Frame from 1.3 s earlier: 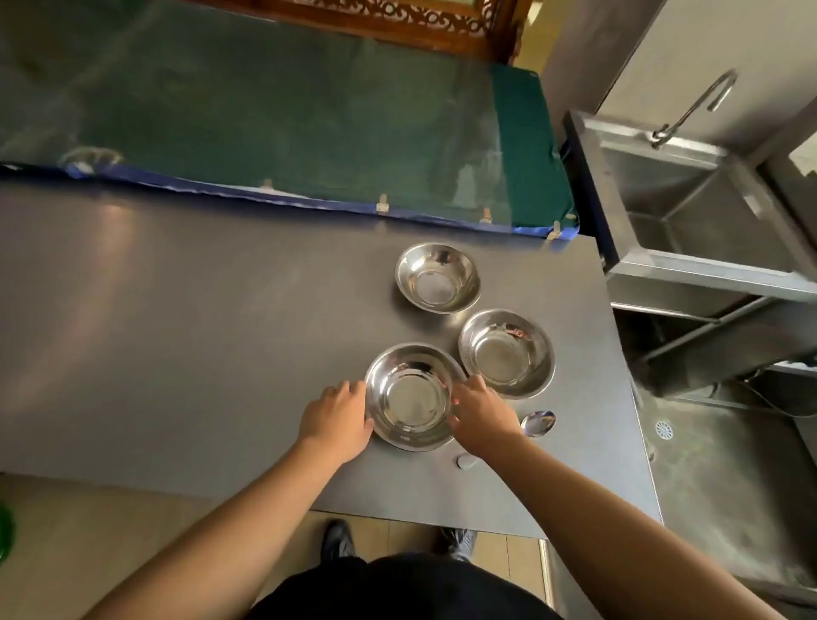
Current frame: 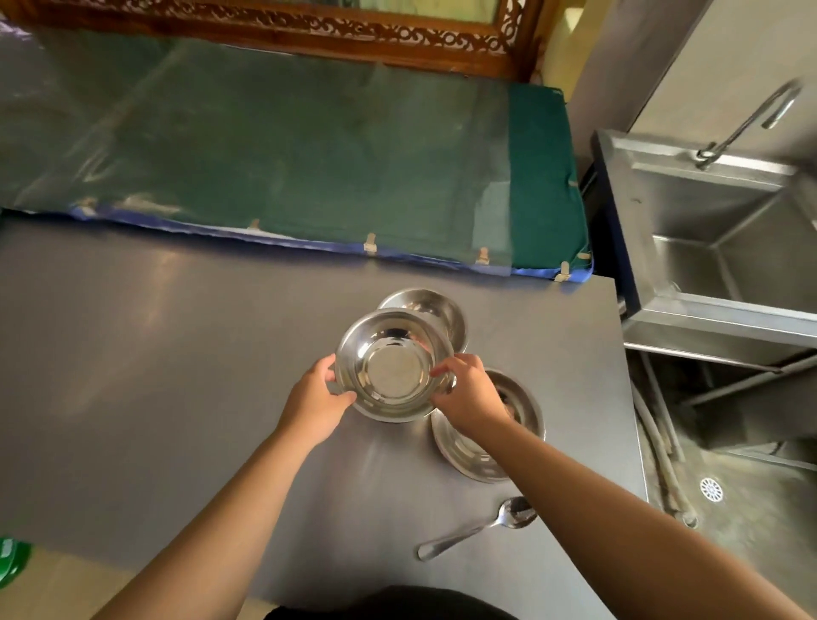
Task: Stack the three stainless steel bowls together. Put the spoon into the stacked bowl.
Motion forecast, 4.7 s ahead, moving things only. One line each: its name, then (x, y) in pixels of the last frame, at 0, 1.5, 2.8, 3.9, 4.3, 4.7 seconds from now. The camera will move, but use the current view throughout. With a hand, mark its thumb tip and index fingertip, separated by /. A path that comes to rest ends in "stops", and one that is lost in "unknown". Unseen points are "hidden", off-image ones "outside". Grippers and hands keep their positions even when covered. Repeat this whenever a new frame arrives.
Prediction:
stainless steel bowl: (394, 364) (418, 330) (489, 425) (456, 448) (420, 470) (393, 481)
stainless steel bowl: (428, 313) (418, 344) hidden hidden hidden hidden
left hand: (354, 393)/(335, 355) (380, 321)/(381, 313) (439, 411)/(446, 391) (408, 469)/(398, 433) (367, 495)/(357, 457) (336, 501)/(331, 460)
right hand: (439, 394)/(431, 377) (462, 334)/(464, 325) (541, 434)/(542, 419) (486, 552)/(475, 537) (487, 543)/(473, 526) (482, 542)/(466, 531)

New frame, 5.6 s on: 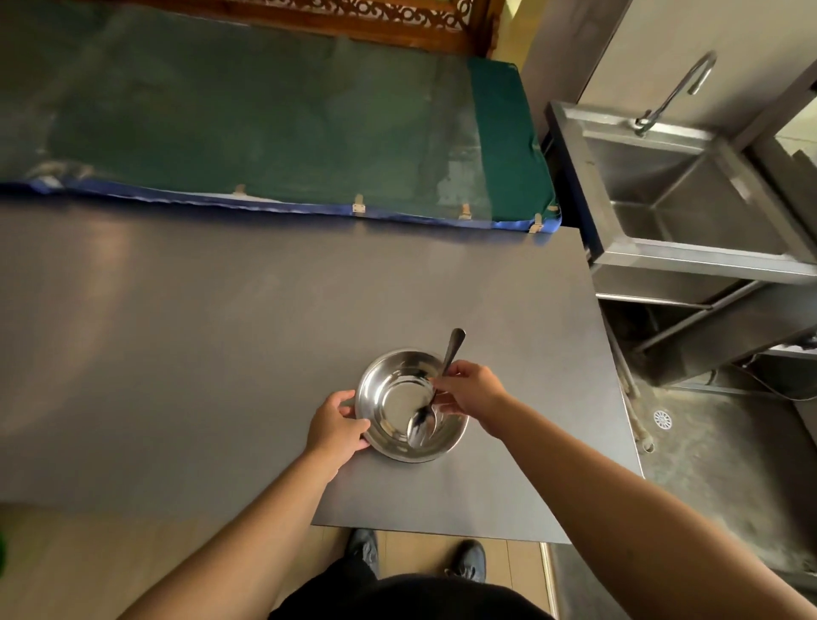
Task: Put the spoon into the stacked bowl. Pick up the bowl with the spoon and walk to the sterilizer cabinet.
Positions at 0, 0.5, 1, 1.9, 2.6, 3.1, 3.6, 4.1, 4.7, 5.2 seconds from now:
stainless steel bowl: (411, 405) (409, 406) (411, 405) (424, 395) (794, 418) outside hidden hidden hidden hidden
metal spoon: (437, 389) (424, 393) (428, 391) (443, 384) (794, 403) outside hidden hidden hidden hidden
left hand: (366, 424)/(357, 394) (364, 422)/(359, 395) (369, 399)/(357, 385) (365, 389)/(379, 366) (695, 364)/(714, 345) outside unknown
right hand: (432, 386)/(440, 384) (427, 385)/(429, 390) (440, 382)/(443, 391) (479, 410)/(471, 398) outside outside unknown

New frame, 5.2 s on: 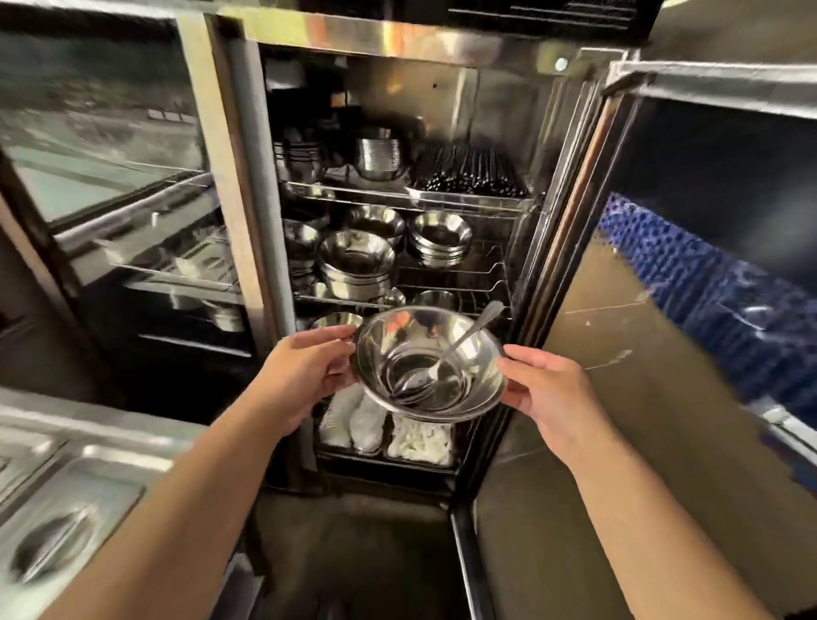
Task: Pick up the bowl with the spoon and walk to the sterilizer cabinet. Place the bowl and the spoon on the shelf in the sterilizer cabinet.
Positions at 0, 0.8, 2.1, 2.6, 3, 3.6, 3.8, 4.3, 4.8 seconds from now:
stainless steel bowl: (430, 363) (456, 278) (458, 283) stops
metal spoon: (447, 354) (465, 269) (471, 278) (474, 285) (474, 290) (437, 292) (432, 339) (427, 355) (412, 347)
left hand: (352, 349)/(359, 334) (419, 280)/(428, 253) (431, 286)/(423, 274) (414, 318)/(408, 296) (401, 327)/(396, 298) (391, 335)/(394, 304) (389, 334)/(393, 306) (390, 328)/(395, 301) (389, 327)/(395, 302)
right hand: (498, 365)/(501, 351) (486, 273)/(497, 279) (478, 276)/(483, 265) (476, 295)/(476, 280) (481, 288)/(478, 282) (451, 296)/(445, 296) (440, 336)/(437, 340) (434, 369)/(429, 367) (423, 356)/(419, 350)

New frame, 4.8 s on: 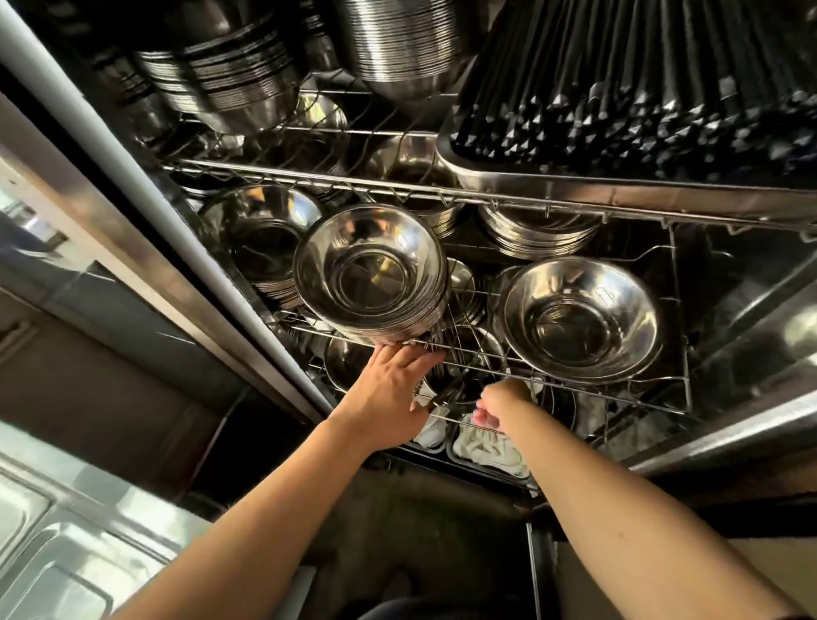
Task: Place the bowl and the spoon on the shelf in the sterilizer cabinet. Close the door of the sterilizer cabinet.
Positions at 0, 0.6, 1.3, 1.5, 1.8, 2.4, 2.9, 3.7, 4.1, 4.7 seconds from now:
stainless steel bowl: (580, 320) (580, 320) (580, 320) (573, 319) (572, 316) (552, 318) (520, 316) stops
left hand: (425, 405)/(440, 348) (420, 404)/(441, 347) (467, 383)/(461, 337) (514, 372)/(508, 312) (548, 378)/(527, 296) (519, 366)/(503, 300) (486, 362)/(487, 311) (497, 370)/(483, 309) (472, 372)/(469, 319) (552, 585)/(557, 446)
right hand: (493, 405)/(486, 400) (472, 414)/(476, 413) (551, 394)/(565, 380) (572, 382)/(620, 325) (565, 386)/(636, 298) (553, 392)/(598, 314) (519, 387)/(567, 316) (502, 383)/(573, 302) (504, 386)/(569, 325) outside

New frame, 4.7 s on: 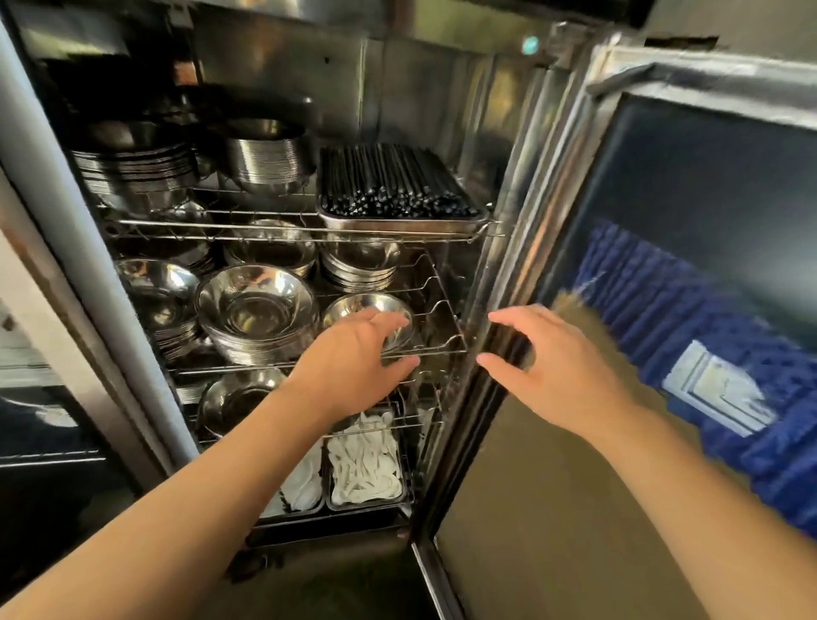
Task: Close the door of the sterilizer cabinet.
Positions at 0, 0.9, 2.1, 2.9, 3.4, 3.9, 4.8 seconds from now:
glass sterilizer cabinet door with metal frame: (638, 364) outside hidden (334, 422) (270, 317) (279, 287) (296, 279)
left hand: (420, 356)/(407, 315) outside unknown

